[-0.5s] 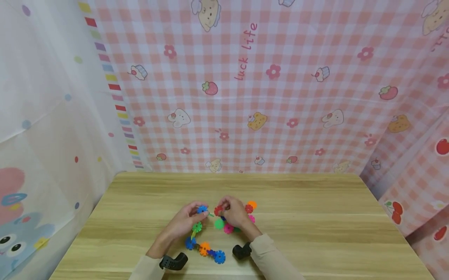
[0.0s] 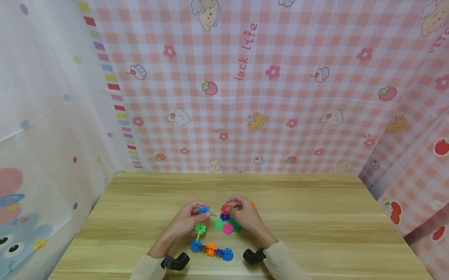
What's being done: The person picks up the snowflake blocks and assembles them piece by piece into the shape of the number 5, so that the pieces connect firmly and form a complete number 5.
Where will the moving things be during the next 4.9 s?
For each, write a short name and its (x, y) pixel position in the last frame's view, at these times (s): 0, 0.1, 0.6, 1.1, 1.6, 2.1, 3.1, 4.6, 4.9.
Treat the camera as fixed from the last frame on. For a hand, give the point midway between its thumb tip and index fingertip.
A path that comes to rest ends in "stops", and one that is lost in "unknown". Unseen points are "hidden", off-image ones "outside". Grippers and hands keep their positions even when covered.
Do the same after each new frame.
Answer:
multicolored snowflake block assembly: (201, 229) (202, 229) (206, 229) (209, 232) (210, 232) (212, 231) (212, 230) (196, 227) (195, 228)
red snowflake block: (225, 209) (226, 210) (227, 216) (228, 218) (228, 219) (229, 218) (228, 216) (210, 211) (210, 211)
left hand: (210, 207) (211, 207) (213, 209) (215, 210) (217, 211) (220, 210) (220, 209) (204, 205) (205, 205)
right hand: (224, 204) (225, 205) (228, 210) (228, 213) (228, 213) (230, 211) (227, 208) (228, 219) (227, 221)

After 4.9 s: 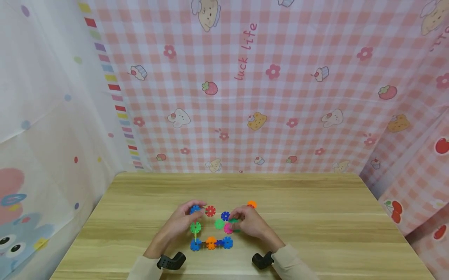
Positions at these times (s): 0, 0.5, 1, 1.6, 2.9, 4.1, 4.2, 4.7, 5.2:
multicolored snowflake block assembly: (196, 228) (195, 230) (197, 229) (200, 229) stops
red snowflake block: (210, 211) (209, 212) (212, 213) (214, 213) (220, 213) stops
pink snowflake block: (229, 229) (229, 227) (229, 226) (233, 220) (228, 207) stops
left hand: (206, 205) (210, 209) (213, 209) (213, 208) (218, 207) stops
right hand: (228, 221) (228, 222) (229, 221) (232, 213) (227, 203) (222, 201) stops

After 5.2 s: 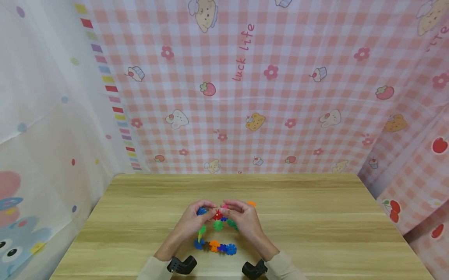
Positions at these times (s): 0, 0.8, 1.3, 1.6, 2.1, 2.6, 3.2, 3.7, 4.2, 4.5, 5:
multicolored snowflake block assembly: (202, 231) (192, 229) (182, 224) (182, 224) (195, 225) (207, 224) (217, 225) (217, 230) (215, 236) stops
red snowflake block: (217, 215) (204, 209) (192, 203) (191, 200) (203, 204) (215, 207) (219, 210) (220, 212) (225, 215) stops
pink snowflake block: (224, 207) (208, 203) (196, 196) (193, 193) (207, 198) (219, 200) (222, 203) (223, 204) stops
red snowflake block: hidden (249, 209) (249, 209) (249, 209) (249, 209) (250, 209) (239, 200) (233, 198) (232, 199) (230, 200) (229, 202)
left hand: (216, 205) (202, 203) (190, 196) (190, 195) (206, 197) (218, 202) (225, 206) stops
right hand: (222, 202) (247, 194) (253, 200) (249, 203) (247, 205) (249, 206) (239, 194) (233, 193) (231, 193) (230, 194) (230, 197)

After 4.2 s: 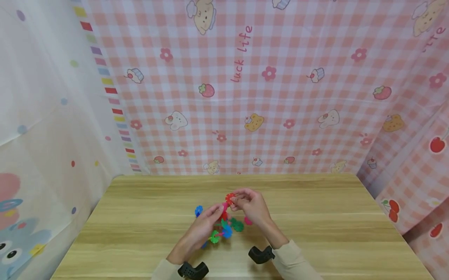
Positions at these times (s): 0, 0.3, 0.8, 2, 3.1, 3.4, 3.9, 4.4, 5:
multicolored snowflake block assembly: (215, 236) (215, 237) (214, 238) (210, 240) (200, 238) (197, 238) (200, 240) (207, 241) (212, 246)
red snowflake block: (224, 215) (226, 217) (226, 218) (221, 220) (207, 216) (204, 217) (205, 217) (209, 218) (214, 221)
pink snowflake block: (224, 206) (224, 206) (224, 208) (221, 211) (206, 207) (204, 208) (205, 208) (210, 209) (214, 213)
red snowflake block: (231, 199) (229, 201) (229, 202) (224, 205) (206, 199) (204, 200) (205, 201) (210, 201) (215, 205)
light green snowflake block: (216, 223) (216, 223) (216, 223) (216, 223) (216, 223) (216, 221) (219, 220) (221, 217) (227, 202)
left hand: (225, 204) (226, 204) (226, 205) (223, 204) (206, 197) (204, 197) (205, 199) (208, 198) (214, 201)
right hand: (231, 194) (230, 194) (229, 198) (225, 199) (215, 213) (214, 218) (217, 218) (223, 212) (224, 196)

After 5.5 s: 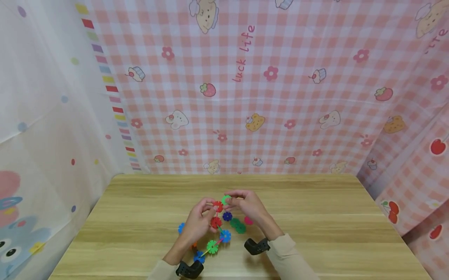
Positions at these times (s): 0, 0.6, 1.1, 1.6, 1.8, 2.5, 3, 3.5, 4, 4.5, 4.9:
red snowflake block: (217, 206) (218, 205) (218, 206) (219, 205) (219, 204) (218, 205) (213, 203) (209, 203) (206, 205) stops
light green snowflake block: (226, 201) (225, 200) (225, 199) (225, 199) (225, 199) (225, 199) (217, 200) (212, 198) stops
right hand: (223, 195) (222, 195) (222, 194) (223, 194) (223, 194) (223, 195) (227, 192) (231, 196) (227, 207) (226, 210) (226, 212)

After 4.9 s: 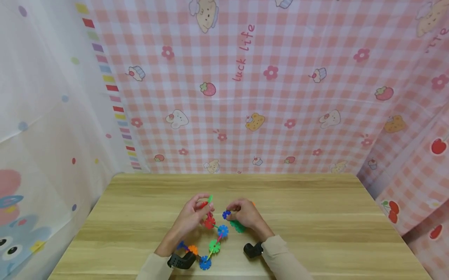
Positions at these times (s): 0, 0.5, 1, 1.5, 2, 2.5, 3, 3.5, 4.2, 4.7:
red snowflake block: (203, 205) (204, 204) (206, 206) (207, 206) (212, 208) (213, 209) stops
light green snowflake block: (210, 199) (210, 199) (211, 199) (213, 199) (218, 200) (219, 203) stops
dark blue snowflake block: (227, 215) (227, 214) (228, 210) (229, 199) (226, 194) (224, 194) (223, 196) (224, 197) stops
left hand: (212, 197) (211, 197) (212, 196) (214, 196) (218, 198) (220, 199) stops
right hand: (226, 211) (227, 211) (229, 204) (229, 193) (226, 189) (225, 190) (224, 192) (224, 193) stops

